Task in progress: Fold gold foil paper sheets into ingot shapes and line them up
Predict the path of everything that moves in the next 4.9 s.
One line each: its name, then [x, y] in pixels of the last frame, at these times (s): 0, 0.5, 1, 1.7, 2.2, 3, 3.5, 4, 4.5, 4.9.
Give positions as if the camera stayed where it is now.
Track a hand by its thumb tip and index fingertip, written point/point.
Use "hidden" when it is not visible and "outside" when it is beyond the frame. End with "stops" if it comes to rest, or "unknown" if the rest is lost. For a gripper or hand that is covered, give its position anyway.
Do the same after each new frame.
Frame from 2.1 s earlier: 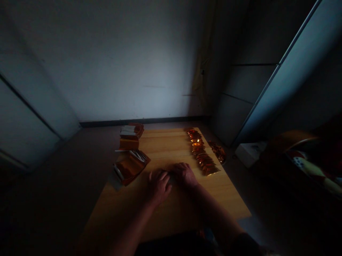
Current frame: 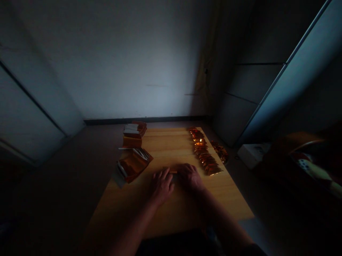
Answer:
left hand: [171, 184]/[173, 178] [170, 183]/[173, 173] [171, 183]/[174, 174] [171, 183]/[174, 173] [171, 182]/[173, 174] [168, 178]/[170, 172] [167, 177]/[171, 173] [167, 176]/[170, 171] [168, 176]/[172, 172] [168, 176]/[172, 173]
right hand: [179, 175]/[176, 171] [181, 177]/[178, 171] [179, 175]/[177, 169] [184, 170]/[184, 165] [171, 176]/[168, 170] [177, 178]/[175, 173] [179, 173]/[175, 172] [177, 178]/[176, 176] [177, 174]/[178, 177] [175, 174]/[175, 175]

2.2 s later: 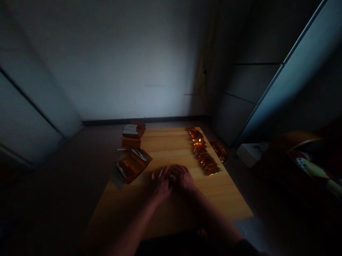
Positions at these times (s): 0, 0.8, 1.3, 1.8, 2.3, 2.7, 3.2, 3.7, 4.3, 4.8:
left hand: [170, 183]/[173, 174] [167, 178]/[170, 173] stops
right hand: [170, 176]/[168, 171] [176, 178]/[175, 174] [178, 173]/[174, 173] [176, 179]/[176, 176] [177, 175]/[177, 177] [174, 174]/[174, 176] [176, 175]/[176, 176] [175, 174]/[175, 174] stops

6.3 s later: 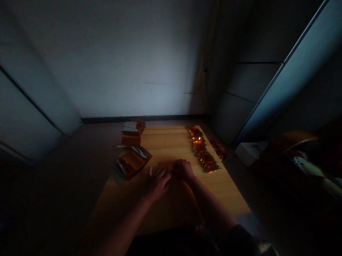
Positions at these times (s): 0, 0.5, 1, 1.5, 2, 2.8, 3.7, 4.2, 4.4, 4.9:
left hand: [169, 182]/[172, 178] [167, 170]/[166, 171] [163, 172]/[167, 173] [163, 178]/[168, 176] [163, 178]/[169, 172] [167, 177]/[168, 177] [165, 175]/[167, 176] [159, 181]/[169, 174] [160, 183]/[168, 174] [160, 184]/[168, 176]
right hand: [174, 170]/[175, 167] [175, 173]/[173, 173] [173, 175]/[171, 175] [172, 177]/[171, 176] [171, 178]/[169, 178] [171, 176]/[171, 175] [171, 176]/[169, 173] [170, 171]/[171, 171] stops

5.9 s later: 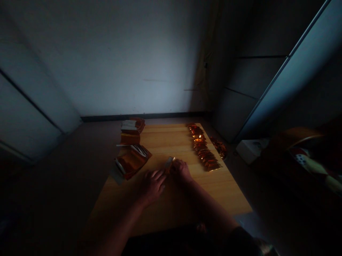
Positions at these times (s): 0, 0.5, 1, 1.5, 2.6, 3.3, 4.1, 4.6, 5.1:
left hand: [162, 184]/[169, 175] [162, 184]/[168, 175] [162, 184]/[169, 175] [163, 182]/[169, 175] [167, 174]/[166, 172] [164, 175]/[168, 171] [167, 174]/[169, 174] [164, 178]/[168, 177] [164, 178]/[168, 176]
right hand: [172, 168]/[171, 168] [172, 170]/[171, 168] [175, 169]/[171, 168] [175, 169]/[171, 168] [175, 176]/[174, 175] [174, 175]/[174, 175] [174, 172]/[173, 171] [175, 168]/[176, 168] [174, 168]/[176, 167]

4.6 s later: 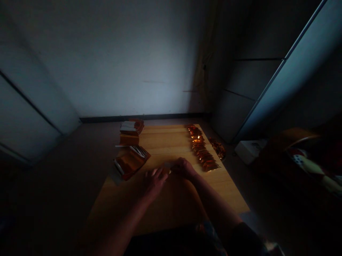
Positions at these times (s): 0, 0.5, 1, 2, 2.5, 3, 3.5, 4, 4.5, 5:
left hand: [162, 179]/[166, 177] [163, 179]/[166, 177] [165, 182]/[169, 175] [166, 180]/[168, 176] [164, 172]/[166, 173] [164, 174]/[165, 175] [166, 175]/[168, 165] [166, 176]/[167, 172] [165, 176]/[168, 170] [165, 177]/[168, 169]
right hand: [174, 169]/[174, 168] [173, 169]/[175, 167] [175, 167]/[174, 167] [176, 166]/[174, 167] [170, 181]/[169, 181] [171, 178]/[171, 174] [168, 176]/[166, 176] [170, 175]/[169, 175] [170, 175]/[168, 174] [167, 171]/[169, 171]

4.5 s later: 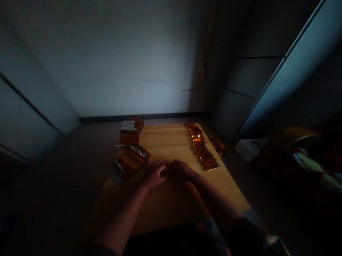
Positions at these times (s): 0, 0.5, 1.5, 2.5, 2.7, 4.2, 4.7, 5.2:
left hand: [165, 175]/[168, 169] [166, 176]/[169, 168] [166, 174]/[169, 165] [166, 174]/[169, 166] [167, 174]/[169, 166] [162, 172]/[167, 168] [164, 170]/[167, 167] [160, 166]/[165, 161]
right hand: [170, 174]/[168, 173] [167, 170]/[170, 170] [169, 169]/[170, 169] [170, 168]/[170, 167] [174, 168]/[172, 168] [172, 172]/[171, 169] [173, 169]/[171, 169] [175, 166]/[173, 165]

